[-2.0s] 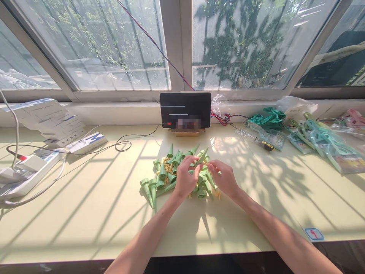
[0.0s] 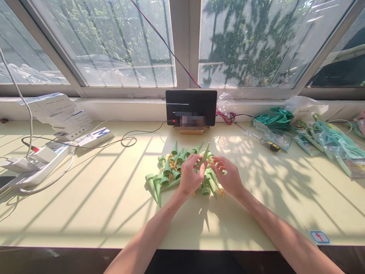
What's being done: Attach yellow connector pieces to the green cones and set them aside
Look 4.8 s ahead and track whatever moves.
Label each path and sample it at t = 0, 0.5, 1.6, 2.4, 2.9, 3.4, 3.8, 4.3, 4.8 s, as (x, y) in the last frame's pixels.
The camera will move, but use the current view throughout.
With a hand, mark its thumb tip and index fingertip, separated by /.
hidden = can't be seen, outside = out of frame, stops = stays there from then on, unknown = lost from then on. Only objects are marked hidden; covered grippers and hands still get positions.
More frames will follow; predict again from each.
light green plastic cone: (205, 155) (205, 154) (207, 155) (207, 155) (206, 157) (207, 158) (207, 159) (208, 159) (210, 162)
right hand: (212, 164)/(211, 161) (212, 164)/(210, 162) (212, 164)/(210, 166) (212, 164)/(211, 165) (213, 164)/(211, 165) (215, 165)/(213, 170) stops

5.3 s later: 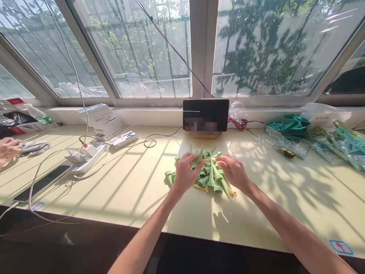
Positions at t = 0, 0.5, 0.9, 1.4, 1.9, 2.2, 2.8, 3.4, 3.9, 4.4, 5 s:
light green plastic cone: (200, 157) (165, 159) stops
green plastic cone: hidden hidden hidden hidden hidden hidden hidden (193, 153) (185, 159) (187, 155) (182, 154)
left hand: (203, 162)/(203, 159) (170, 161)/(168, 161) (172, 163)/(169, 161) (178, 182)/(174, 182) (178, 185)/(174, 191) (177, 185)/(175, 192) (188, 173)/(185, 172) (192, 155)/(193, 156) (189, 164)/(187, 168) (190, 160)/(188, 167) (186, 157)/(182, 168)
right hand: (219, 163)/(216, 164) (219, 168)/(217, 175) (217, 168)/(218, 179) (216, 168)/(221, 179) (215, 168)/(222, 179) (216, 168)/(223, 179) (206, 170)/(203, 163) (194, 163)/(194, 162) (192, 170)/(192, 170) (190, 171)/(196, 175) (195, 165)/(199, 172)

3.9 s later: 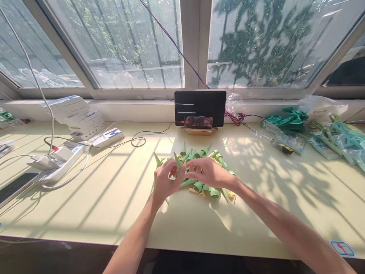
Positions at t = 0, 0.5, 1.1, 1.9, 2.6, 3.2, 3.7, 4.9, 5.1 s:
green plastic cone: (178, 162) (180, 157) (175, 156) (175, 155) (175, 155) (173, 156) (178, 157) stops
left hand: (183, 168)/(181, 172) (184, 163)/(182, 171) (180, 160)/(176, 172) (180, 161)/(175, 173) (180, 160)/(176, 171) (177, 156)/(177, 166) (185, 159)/(182, 168) stops
right hand: (187, 175)/(186, 174) (185, 176)/(192, 181) (190, 169)/(195, 176) (198, 190)/(197, 196) (189, 187)/(191, 190) (192, 173)/(192, 172) (193, 160)/(195, 161) (192, 164)/(193, 166) (192, 164)/(193, 167)

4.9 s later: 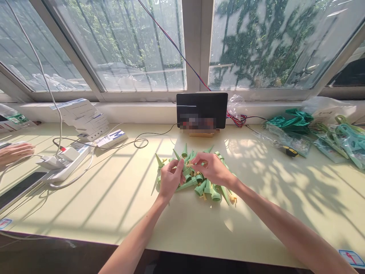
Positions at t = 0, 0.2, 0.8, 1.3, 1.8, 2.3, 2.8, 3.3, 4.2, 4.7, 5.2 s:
green plastic cone: (178, 158) (177, 157) (180, 157) (184, 158) (185, 159) (184, 159) (185, 158) stops
left hand: (184, 161)/(182, 171) (184, 161)/(180, 172) (187, 163)/(183, 172) (188, 164)/(185, 173) (189, 165)/(186, 174) (188, 163)/(185, 174) (189, 165)/(187, 172) (190, 165)/(191, 166) (190, 166)/(192, 166) (189, 165)/(190, 163) (190, 165)/(192, 163)
right hand: (192, 166)/(194, 168) (193, 166)/(194, 168) (198, 168)/(200, 173) (200, 170)/(204, 173) (202, 171)/(205, 174) (199, 169)/(200, 175) (194, 170)/(198, 173) (195, 168)/(198, 172) (195, 168)/(198, 172) stops

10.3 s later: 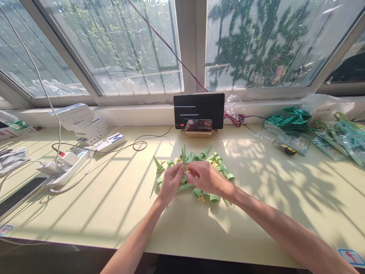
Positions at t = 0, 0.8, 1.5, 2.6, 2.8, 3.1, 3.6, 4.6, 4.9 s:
green plastic cone: (184, 160) (184, 160) (177, 157) hidden hidden hidden hidden hidden hidden
yellow connector piece: (232, 201) (232, 201) (232, 201) (232, 201) (232, 201) (232, 201) (234, 195) (200, 182) (201, 181)
left hand: (186, 166)/(192, 168) (185, 166)/(190, 171) (180, 164)/(182, 165) (196, 178)/(198, 176) (195, 177)/(198, 173) (196, 183)/(200, 184) (198, 185)/(200, 188) (196, 182)/(198, 183) (195, 180)/(196, 184)
right hand: (188, 173)/(196, 179) (182, 174)/(196, 178) (202, 164)/(200, 166) (213, 167)/(211, 168) (222, 174)/(219, 174) (233, 189)/(230, 188) (233, 197)/(238, 200) (202, 185)/(198, 184) (202, 183)/(200, 181)

